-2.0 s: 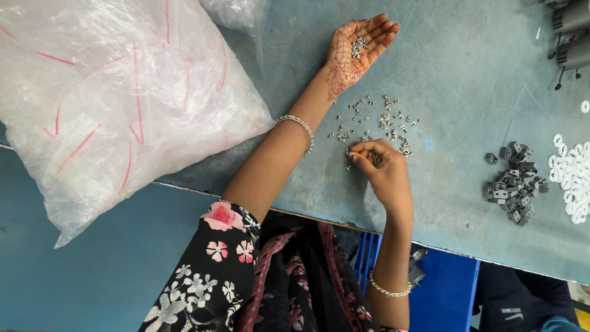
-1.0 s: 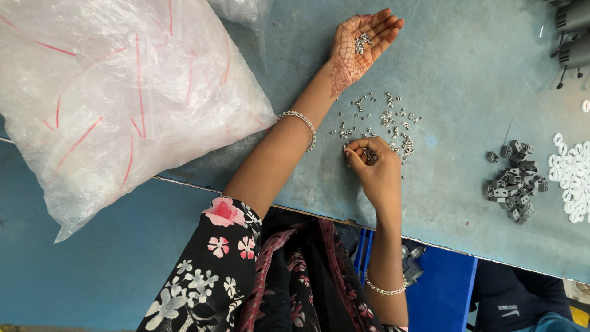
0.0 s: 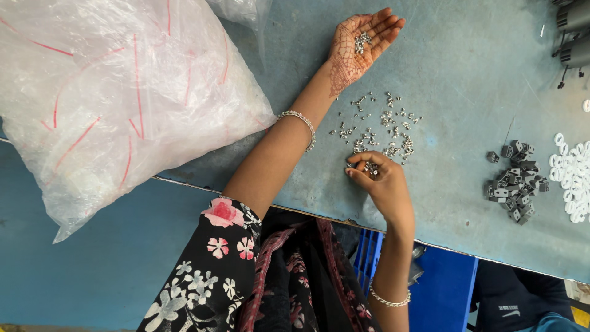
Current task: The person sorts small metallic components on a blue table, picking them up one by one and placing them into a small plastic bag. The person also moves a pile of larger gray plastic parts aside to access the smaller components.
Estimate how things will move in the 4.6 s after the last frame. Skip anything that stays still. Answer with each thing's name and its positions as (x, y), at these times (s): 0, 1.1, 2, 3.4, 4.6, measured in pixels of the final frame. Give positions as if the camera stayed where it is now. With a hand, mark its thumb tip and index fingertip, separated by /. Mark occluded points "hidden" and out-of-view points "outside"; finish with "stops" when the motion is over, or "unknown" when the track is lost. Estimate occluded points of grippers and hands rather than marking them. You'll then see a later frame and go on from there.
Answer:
left hand: (368, 16)/(387, 14) (374, 20)/(392, 21) (371, 19)/(352, 40) (369, 21)/(346, 40) (367, 19)/(345, 38)
right hand: (350, 172)/(350, 163) (430, 34)/(413, 36) (419, 101)/(414, 97) (403, 111)/(402, 109) (391, 122)/(388, 120)

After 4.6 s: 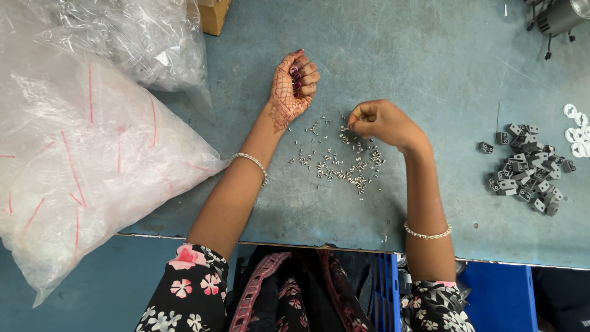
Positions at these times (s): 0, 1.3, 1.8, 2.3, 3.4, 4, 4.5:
left hand: (302, 51)/(290, 73) (298, 49)/(287, 72) (298, 50)/(287, 73) (283, 45)/(277, 68) (280, 45)/(280, 69) (287, 40)/(288, 64) (287, 40)/(290, 63)
right hand: (354, 129)/(352, 129) (342, 136)/(340, 135) (347, 135)/(344, 131) (344, 136)/(342, 137) (309, 104)/(310, 103) (350, 158)/(350, 156) (358, 155)/(352, 151)

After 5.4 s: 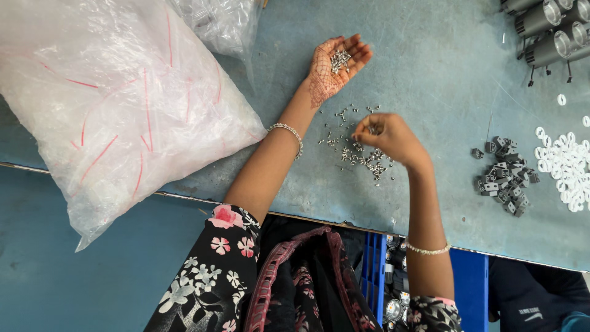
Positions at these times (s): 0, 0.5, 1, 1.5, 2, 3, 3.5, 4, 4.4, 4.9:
left hand: (342, 39)/(356, 40) (345, 48)/(352, 51) (347, 42)/(336, 61) (346, 45)/(336, 62) (347, 45)/(336, 62) (347, 46)/(336, 63) (344, 50)/(333, 68) stops
right hand: (357, 137)/(358, 137) (344, 67)/(340, 54) (347, 148)/(344, 141) (346, 152)/(347, 149) (368, 149)/(364, 145) (348, 160)/(347, 155) (371, 159)/(365, 155) (349, 162)/(350, 159) (369, 158)/(366, 157) (355, 163)/(356, 159)

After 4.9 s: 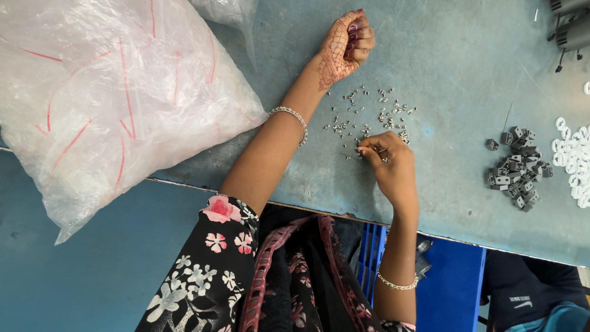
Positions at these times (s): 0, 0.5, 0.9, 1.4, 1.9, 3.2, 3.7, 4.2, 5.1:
right hand: (363, 149)/(364, 145) (368, 148)/(367, 142) (367, 147)/(367, 144) (396, 143)/(390, 138) (371, 134)/(371, 133) (390, 139)/(384, 131) (382, 136)/(378, 133) (369, 143)/(369, 138) (366, 150)/(368, 147)

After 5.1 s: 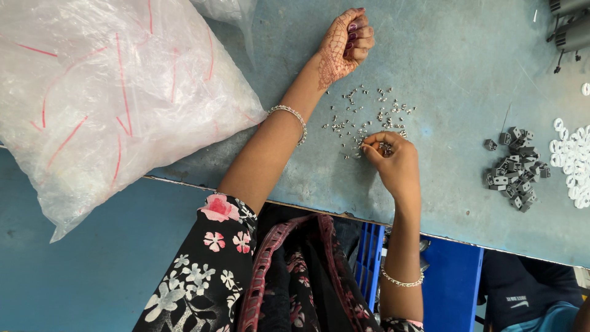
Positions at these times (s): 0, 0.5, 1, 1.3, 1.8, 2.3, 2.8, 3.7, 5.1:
right hand: (365, 148)/(368, 144) (383, 149)/(379, 143) (379, 147)/(374, 142) (354, 164)/(354, 155) (387, 131)/(383, 128) (378, 119)/(376, 117) (414, 104)/(411, 100) (400, 113)/(397, 107) (388, 112)/(386, 111)

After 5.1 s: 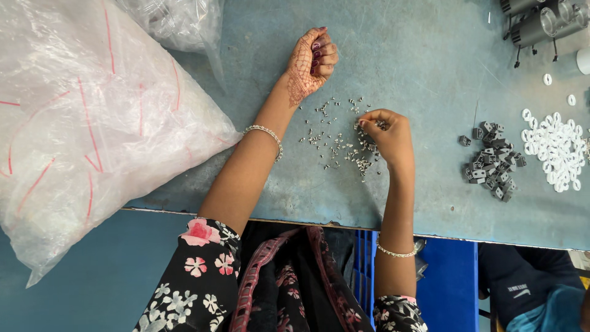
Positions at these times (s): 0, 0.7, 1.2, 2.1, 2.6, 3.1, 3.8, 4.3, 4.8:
right hand: (363, 121)/(361, 120) (380, 122)/(377, 120) (365, 127)/(365, 126) (366, 127)/(368, 126) (384, 124)/(379, 125) (362, 130)/(362, 129) (367, 132)/(366, 128) (366, 135)/(365, 131) (378, 118)/(378, 116)

